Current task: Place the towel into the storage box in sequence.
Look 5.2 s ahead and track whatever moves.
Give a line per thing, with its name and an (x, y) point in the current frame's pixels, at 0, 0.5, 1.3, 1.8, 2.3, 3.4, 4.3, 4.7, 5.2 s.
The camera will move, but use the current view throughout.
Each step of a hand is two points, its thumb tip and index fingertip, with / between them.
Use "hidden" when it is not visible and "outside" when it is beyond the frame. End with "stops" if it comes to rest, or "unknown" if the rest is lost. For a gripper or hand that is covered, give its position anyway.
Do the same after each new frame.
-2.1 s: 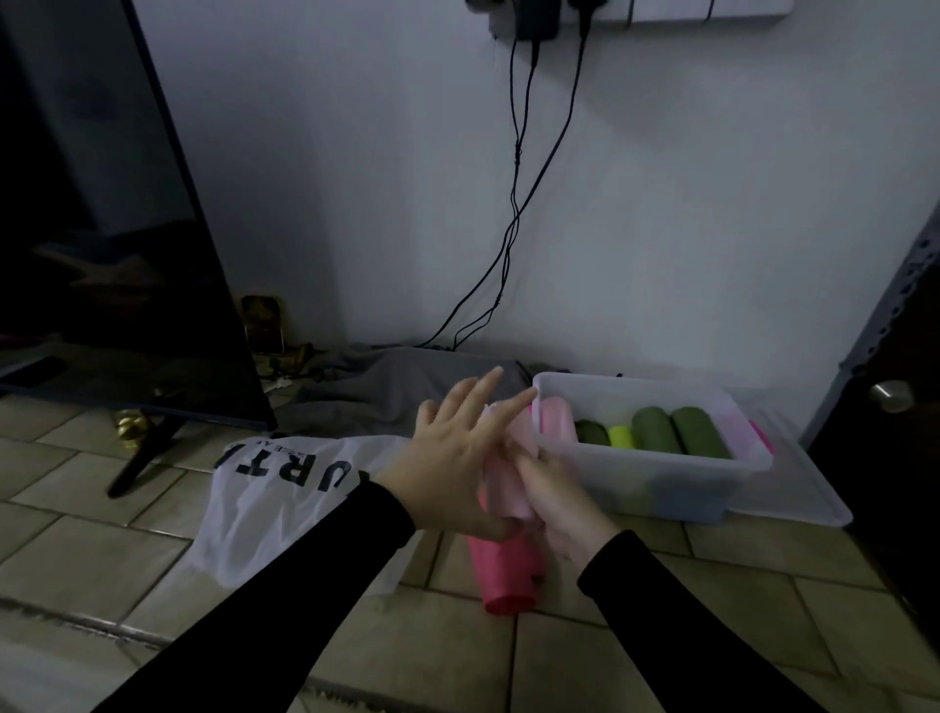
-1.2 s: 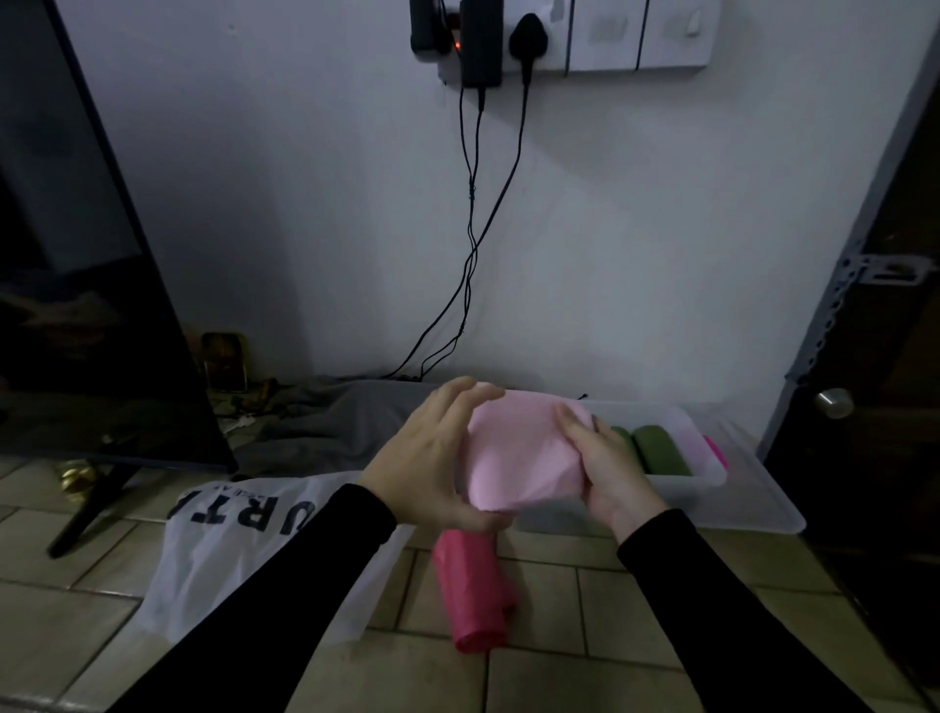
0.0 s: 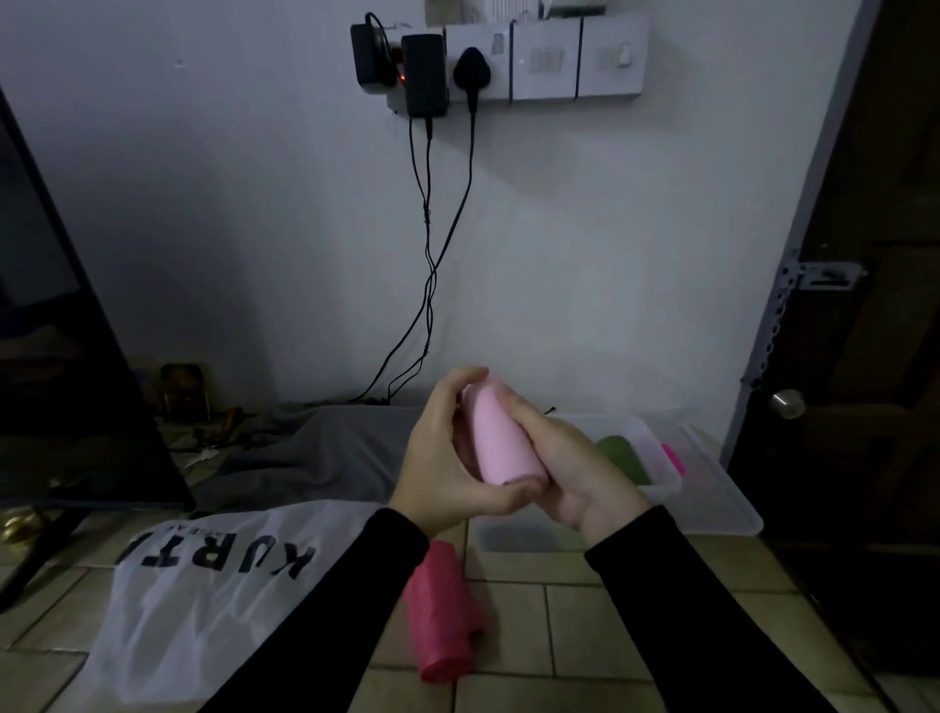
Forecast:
light pink rolled towel: (499, 435) (517, 450) (516, 438) (542, 434) (529, 425) (537, 457) (529, 467) stops
coral red rolled towel: (442, 612) (442, 612) (442, 612) (442, 612) (442, 612) (442, 612) (442, 612) (448, 604) (486, 528)
left hand: (537, 483)/(493, 374) (546, 512)/(525, 380) (537, 482)/(503, 394) (533, 425)/(548, 446) (527, 423)/(518, 450) (540, 470)/(527, 474) (495, 591)/(483, 518) (469, 664)/(455, 532) (519, 597)/(476, 445)
right hand: (488, 388)/(466, 414) (512, 399)/(499, 437) (518, 390)/(484, 411) (546, 397)/(530, 415) (621, 444)/(640, 425) (625, 463)/(652, 425) (488, 539)/(492, 552) (452, 571)/(467, 595) (488, 505)/(473, 522)

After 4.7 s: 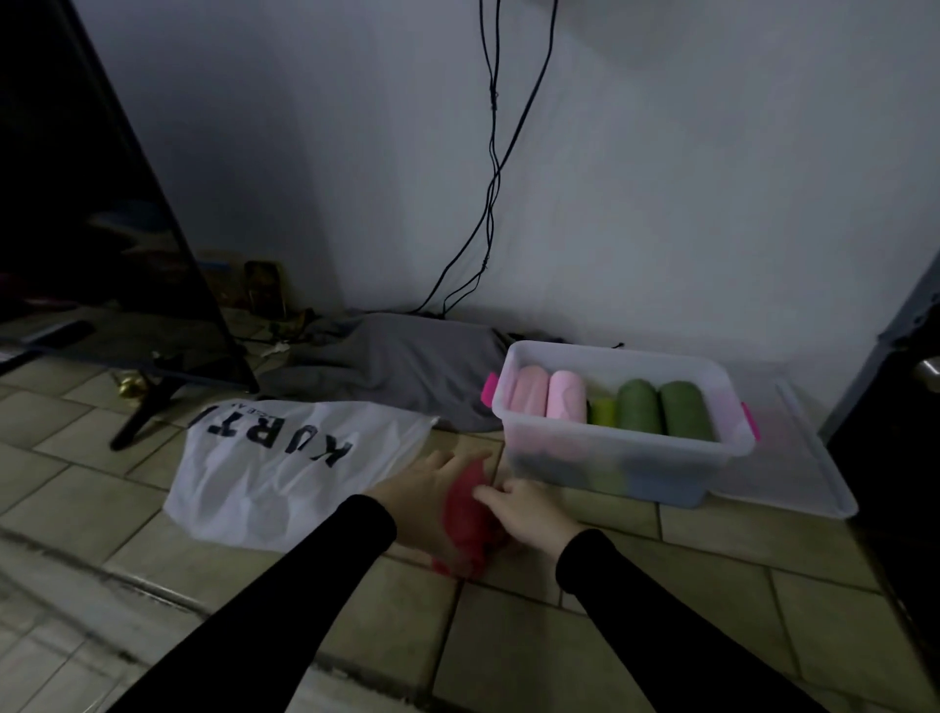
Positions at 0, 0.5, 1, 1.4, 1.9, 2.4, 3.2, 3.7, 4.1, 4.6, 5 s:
coral red rolled towel: (468, 517) (511, 455) (553, 408) (581, 391) (607, 381) (613, 360) (648, 401) (653, 387) (664, 380) (651, 390) (606, 365)
left hand: (471, 576)/(483, 453) (524, 528)/(505, 367) (571, 492)/(538, 322) (580, 481)/(526, 343) (621, 449)/(564, 308) (645, 425)/(578, 292) (701, 468)/(674, 303) (704, 471)/(664, 302) (713, 448)/(656, 328) (649, 376)/(657, 366) (602, 349)/(601, 363)
right hand: (472, 489)/(483, 514) (512, 432)/(494, 446) (574, 386)/(543, 386) (652, 316)/(632, 336) (696, 331)/(682, 337) (704, 322)/(723, 294) (643, 331)/(597, 358) (672, 319)/(611, 345) (677, 309)/(625, 340) (640, 332)/(637, 344) (701, 362)/(703, 357)

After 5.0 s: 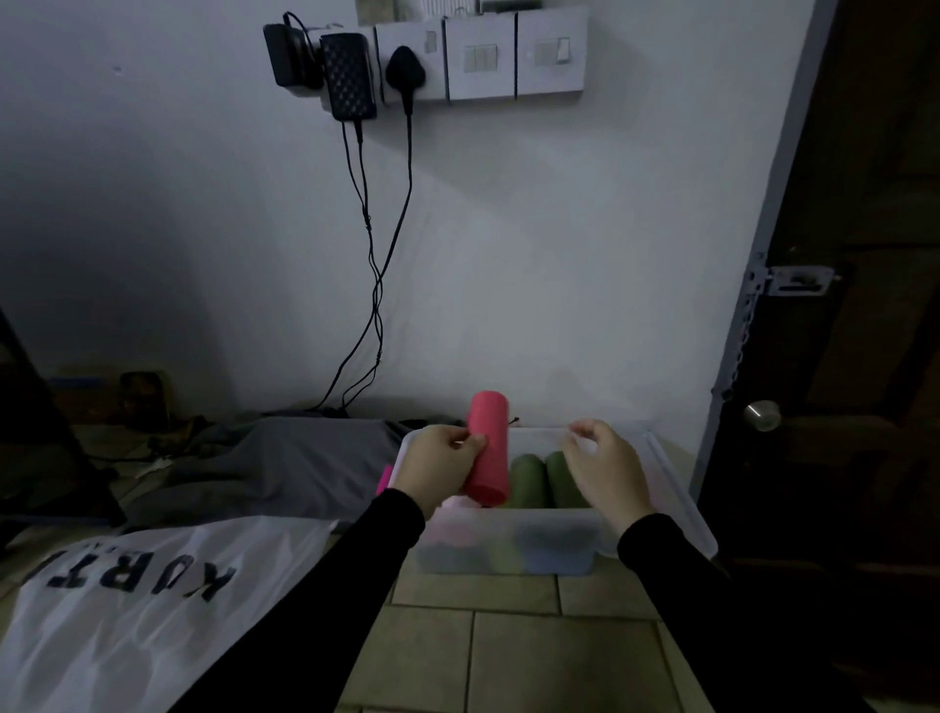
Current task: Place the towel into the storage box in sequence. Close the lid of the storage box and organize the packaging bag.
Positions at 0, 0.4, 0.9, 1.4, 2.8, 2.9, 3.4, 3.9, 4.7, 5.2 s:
coral red rolled towel: (488, 447) (497, 465) (501, 477) (501, 478) (499, 482) (499, 482) (499, 482) hidden hidden hidden
clear lid with pink handle: (654, 487) (654, 487) (654, 487) (654, 487) (642, 483) (646, 486) (693, 488) (599, 448) (497, 465) (497, 466)
left hand: (479, 434)/(482, 447) (494, 454)/(482, 473) (492, 463)/(490, 458) (500, 471)/(499, 463) (652, 536)/(647, 535) (648, 538)/(645, 538) (662, 555)/(686, 553) (494, 414)/(506, 417) (417, 466)/(396, 469) (417, 470)/(396, 473)
right hand: (564, 435)/(569, 429) (583, 473)/(595, 440) (584, 473)/(597, 440) (582, 489)/(598, 439) (695, 493)/(694, 500) (700, 495)/(696, 507) (735, 484)/(741, 483) (634, 446)/(670, 442) (558, 465)/(587, 470) (580, 461)/(599, 454)

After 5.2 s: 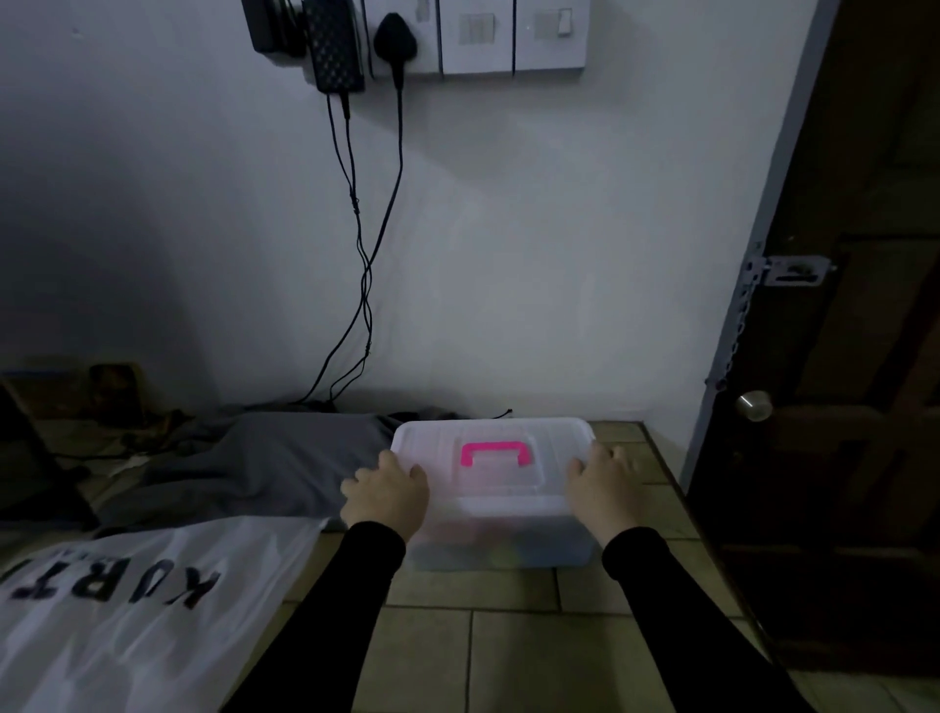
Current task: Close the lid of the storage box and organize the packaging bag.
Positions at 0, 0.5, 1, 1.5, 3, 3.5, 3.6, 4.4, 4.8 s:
clear plastic storage box: (496, 522) (496, 522) (496, 522) (529, 510) (536, 427) (543, 435) stops
clear lid with pink handle: (495, 462) (495, 462) (495, 463) (528, 453) (540, 390) stops
white KURTA packaging bag: (132, 615) (132, 615) (132, 615) (132, 615) (132, 615) (170, 613) (158, 618) (272, 584) (447, 517)
left hand: (411, 466)/(389, 470) (401, 469)/(394, 464) (439, 500)/(413, 463) (525, 494)/(432, 438) (457, 433)/(453, 429) (136, 563)/(118, 558) (66, 607)/(24, 601) (178, 515)/(161, 553) (362, 454)/(362, 457)
right hand: (579, 456)/(598, 448) (567, 461)/(596, 443) (559, 464)/(606, 444) (576, 459)/(641, 436) (520, 412)/(534, 395) (265, 581)/(285, 604) (235, 589)/(249, 610) (359, 561)/(364, 566) (541, 489)/(538, 501)

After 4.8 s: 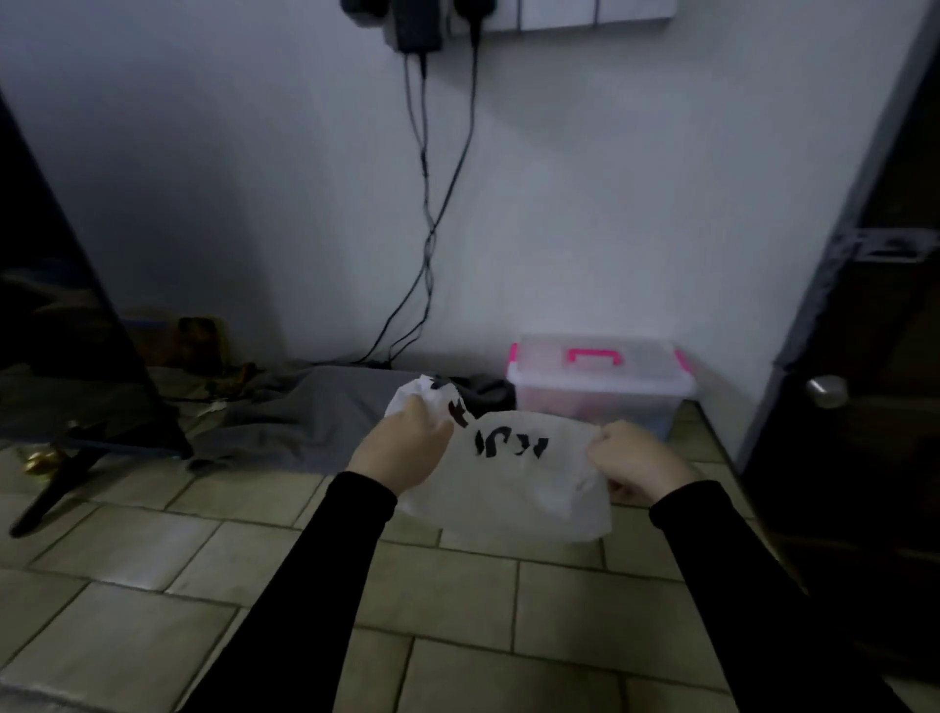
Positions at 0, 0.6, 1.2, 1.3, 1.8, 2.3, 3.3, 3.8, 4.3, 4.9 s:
white KURTA packaging bag: (502, 470) (554, 499) (558, 510) (567, 519) (610, 531) (607, 541) (581, 577) (611, 476) (610, 484) (599, 492)
left hand: (426, 406)/(425, 409) (480, 473)/(463, 490) (475, 512)/(447, 500) (489, 506)/(453, 516) (418, 535)/(419, 525) (567, 535)/(534, 489) (544, 523)/(512, 495) (511, 514)/(526, 499) (536, 507)/(534, 514) (522, 498)/(504, 521)
right hand: (594, 453)/(592, 463) (618, 496)/(649, 534) (703, 545)/(701, 544) (703, 565)/(713, 533) (614, 553)/(635, 518) (570, 554)/(582, 507) (649, 684)/(637, 631) (720, 537)/(699, 541) (718, 530)/(726, 553) (694, 524)/(685, 550)

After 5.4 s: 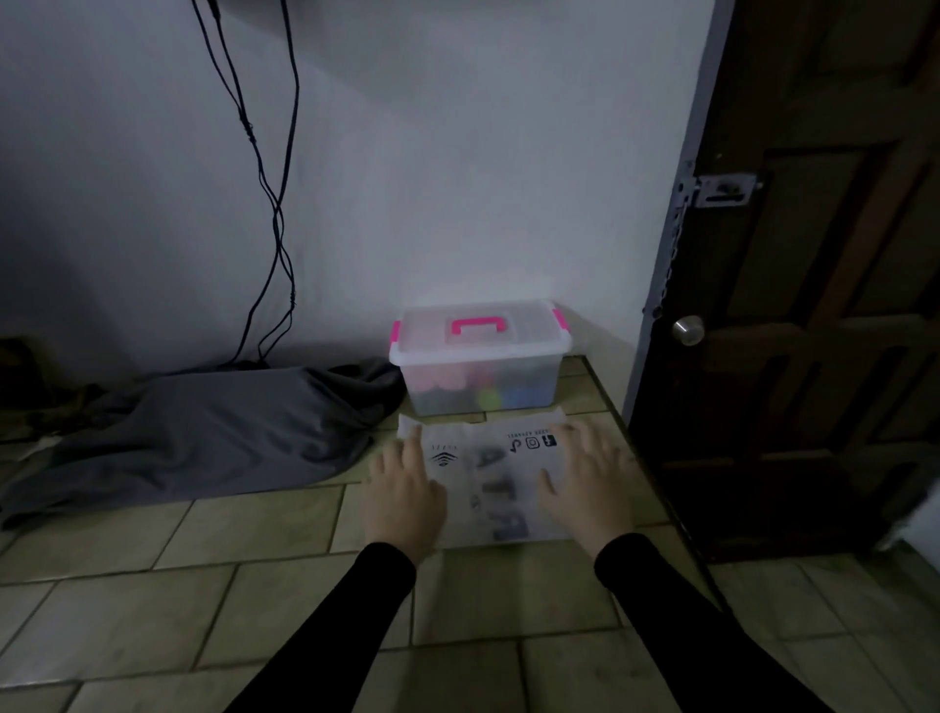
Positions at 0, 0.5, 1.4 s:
white KURTA packaging bag: (495, 479) (504, 487) (496, 518)
left hand: (435, 489)/(414, 439) (480, 475)/(468, 440) (476, 503)/(435, 470)
right hand: (544, 481)/(552, 435) (503, 492)/(521, 447) (542, 476)/(539, 451)

